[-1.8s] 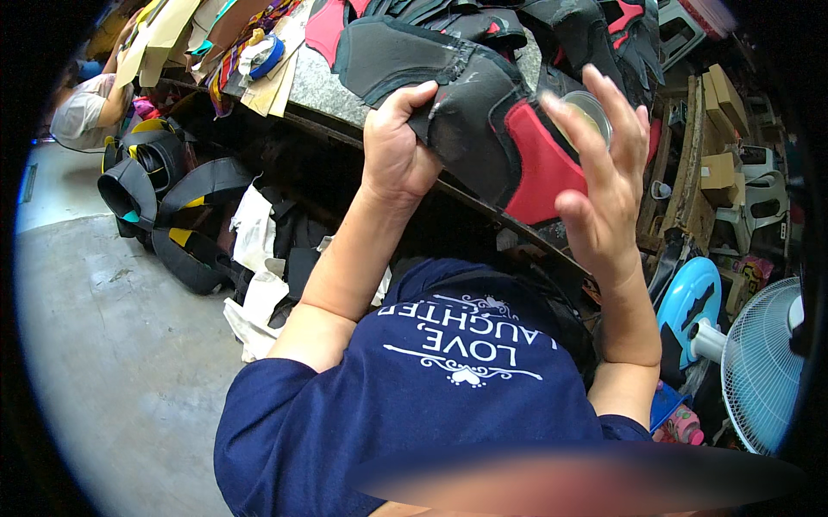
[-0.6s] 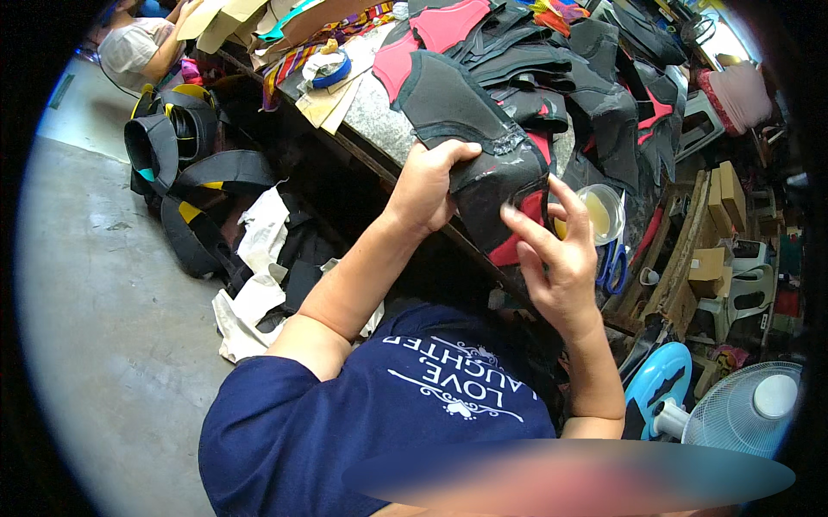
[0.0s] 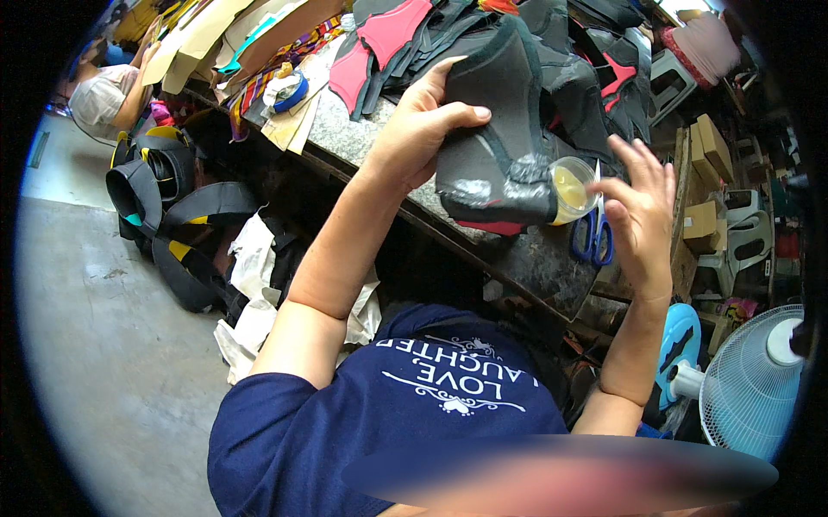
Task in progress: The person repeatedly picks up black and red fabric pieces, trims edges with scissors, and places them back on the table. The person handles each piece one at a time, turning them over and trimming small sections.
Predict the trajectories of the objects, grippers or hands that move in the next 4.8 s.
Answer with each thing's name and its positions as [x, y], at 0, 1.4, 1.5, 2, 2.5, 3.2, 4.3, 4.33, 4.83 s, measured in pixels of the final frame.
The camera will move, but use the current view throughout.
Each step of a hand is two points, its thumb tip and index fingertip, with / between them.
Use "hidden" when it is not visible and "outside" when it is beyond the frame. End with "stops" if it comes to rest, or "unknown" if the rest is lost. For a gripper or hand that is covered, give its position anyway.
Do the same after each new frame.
black and red fabric piece: [498, 142] [481, 144] [480, 144] [476, 138] [474, 131] [470, 122] [463, 114] [463, 109] [523, 101]
left hand: [485, 111]/[482, 64] [458, 147]/[484, 128] [500, 200]/[508, 174] [486, 171]/[500, 163] [481, 159]/[496, 154] [471, 155]/[482, 150] [481, 148]/[492, 141] [479, 146]/[489, 138] [504, 201]/[509, 175]
right hand: [603, 207]/[600, 190] [538, 176]/[578, 111] [540, 171]/[581, 108] [540, 244]/[520, 162] [511, 262]/[510, 188] [572, 197]/[568, 170] [553, 303]/[503, 187] [545, 318]/[500, 201] [567, 43]/outside

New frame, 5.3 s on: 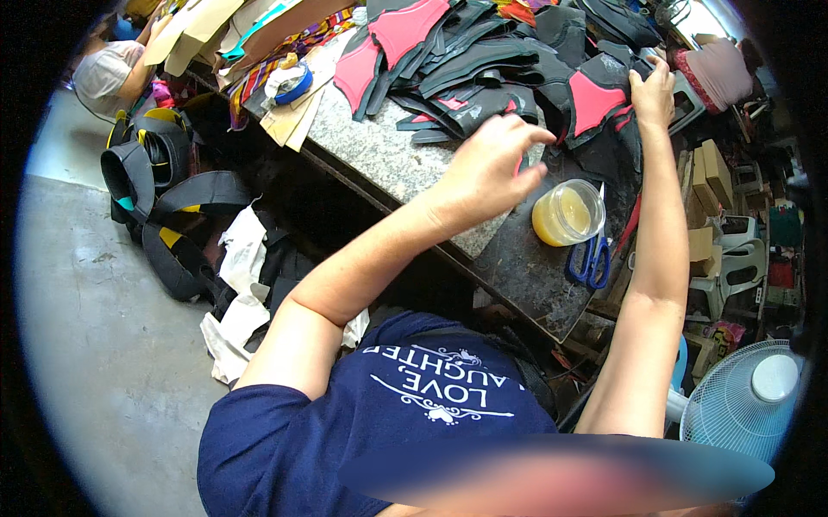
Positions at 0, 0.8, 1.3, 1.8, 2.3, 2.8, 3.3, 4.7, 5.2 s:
black and red fabric piece: [408, 25] [419, 23] [417, 37] [471, 89] [462, 85] [479, 139] [462, 178] [442, 138] [452, 149]
left hand: [538, 166]/[548, 132] [421, 24]/[391, 1] outside [466, 92]/[453, 62] [461, 86]/[455, 60] [484, 185]/[477, 138] [400, 94]/[466, 106] [453, 139]/[482, 131] [445, 149]/[467, 138]
right hand: [635, 66]/[650, 50] [571, 209]/[575, 193] [610, 263]/[603, 229] [557, 241]/[513, 136] [529, 273]/[479, 168] [541, 139]/[568, 80] [517, 181]/[538, 102] [556, 309]/[513, 180] [570, 280]/[526, 189]

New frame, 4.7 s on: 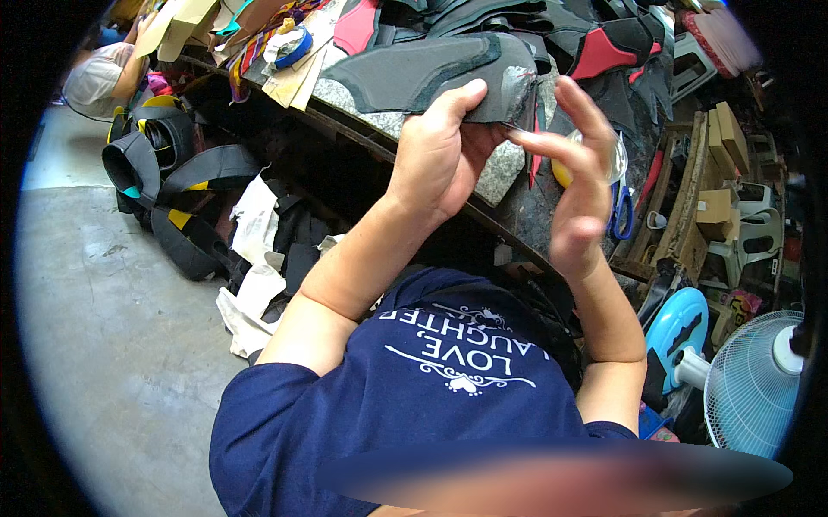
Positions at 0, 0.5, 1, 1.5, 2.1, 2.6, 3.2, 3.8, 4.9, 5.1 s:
black and red fabric piece: [453, 78] [461, 87] [491, 98] [487, 102] [474, 115] [466, 104] [466, 96] [484, 72] [500, 144] [497, 151]
left hand: [464, 79]/[495, 71] [457, 90]/[479, 79] [487, 99]/[491, 77] [484, 104]/[483, 69] [409, 60]/[446, 56] [418, 66]/[452, 59] [430, 68]/[464, 63] [452, 36]/[448, 12] [527, 52]/[537, 11] [531, 59]/[541, 19]
right hand: [588, 247]/[532, 116] [601, 216]/[545, 126] [625, 177]/[625, 157] [690, 152]/[555, 101] [653, 126]/[539, 110] [563, 176]/[513, 96] [474, 197]/[483, 125] [603, 162]/[611, 150] [640, 78]/[587, 3] [650, 77]/outside

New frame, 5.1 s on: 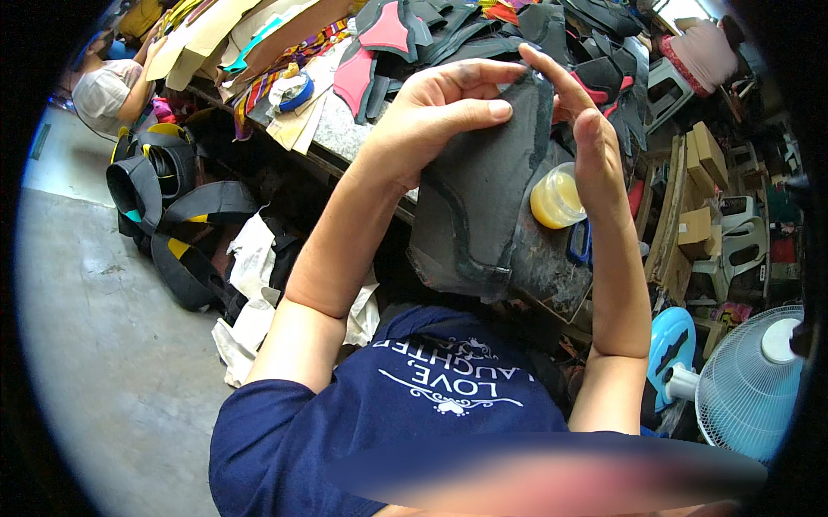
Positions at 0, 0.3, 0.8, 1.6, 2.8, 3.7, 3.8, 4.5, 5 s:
black and red fabric piece: [479, 194] [479, 188] [483, 147] [449, 118] [565, 91] [585, 98] [578, 99] stops
black and red fabric piece: [388, 28] [388, 28] [388, 28] [388, 28] [388, 28] [388, 28] [389, 24] [422, 43] [496, 145]
left hand: [505, 112]/[515, 73] [501, 95]/[513, 65] [452, 53]/[462, 42] [470, 173]/[474, 132] [522, 172]/[528, 165] [418, 36]/[385, 12] [410, 40]/[367, 16] [419, 60]/[391, 25] [491, 190]/[485, 131]
right hand: [604, 118]/[538, 52] [628, 130]/[516, 86] [538, 174]/[546, 87] [520, 168]/[541, 101] [661, 48]/outside [631, 68]/[644, 50] [629, 83]/[632, 65] [596, 222]/[602, 203] [535, 164]/[565, 98]

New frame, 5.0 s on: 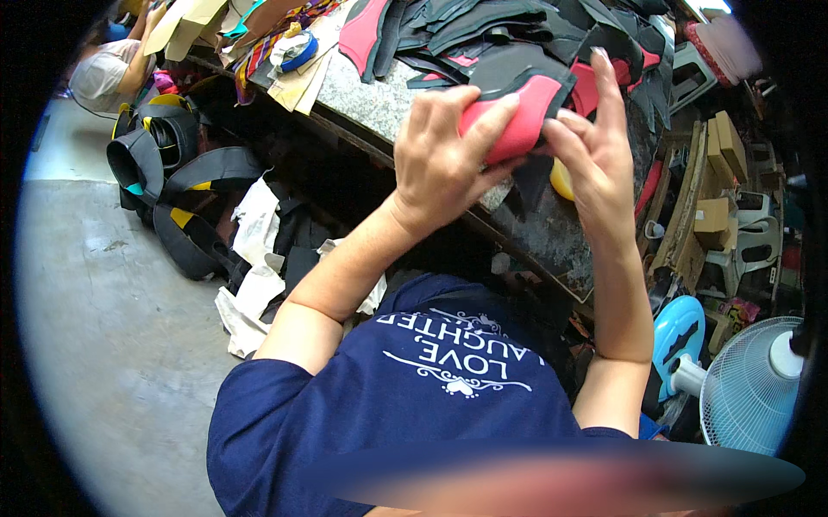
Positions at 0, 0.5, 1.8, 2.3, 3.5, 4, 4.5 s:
black and red fabric piece: [517, 103] [476, 107] [484, 101] [487, 145] [489, 117] [482, 113] [490, 107]
left hand: [508, 155]/[504, 90] [494, 152]/[498, 130] [494, 144]/[504, 130] [330, 88]/[488, 82] [488, 118]/[509, 105] [457, 113]/[497, 100] [479, 112]/[515, 91]
right hand: [560, 129]/[593, 62] [512, 130]/[546, 56] [624, 222]/[539, 165] [545, 170]/[589, 66] [564, 244]/[560, 148] [602, 267]/[541, 154] [537, 226]/[565, 89]

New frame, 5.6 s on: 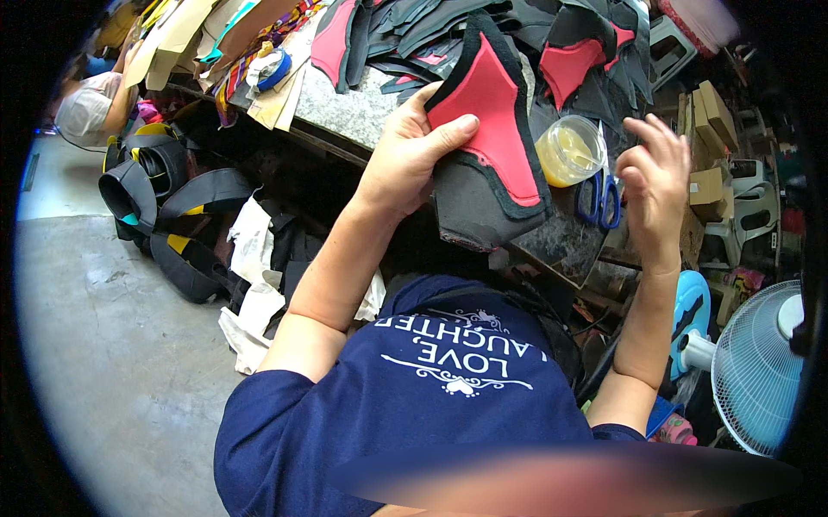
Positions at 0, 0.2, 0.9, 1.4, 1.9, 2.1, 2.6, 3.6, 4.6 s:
black and red fabric piece: [489, 145] [481, 156] [452, 201] [439, 181] [416, 143] [412, 142] [467, 114] [456, 93] outside
left hand: [471, 116]/[472, 86] [474, 126]/[468, 89] [457, 150]/[476, 99] [445, 134]/[461, 88] [410, 92]/[427, 84] [396, 80]/[430, 81] [324, 81]/[419, 57] [470, 153]/[458, 90] [520, 19]/outside
right hand: [633, 176]/[627, 153] [671, 170]/[598, 108] [582, 146]/[512, 93] [622, 181]/[484, 131] [569, 188]/[499, 113] [526, 186]/[492, 95] [531, 175]/[560, 100] [632, 82]/[537, 55] [613, 7]/outside

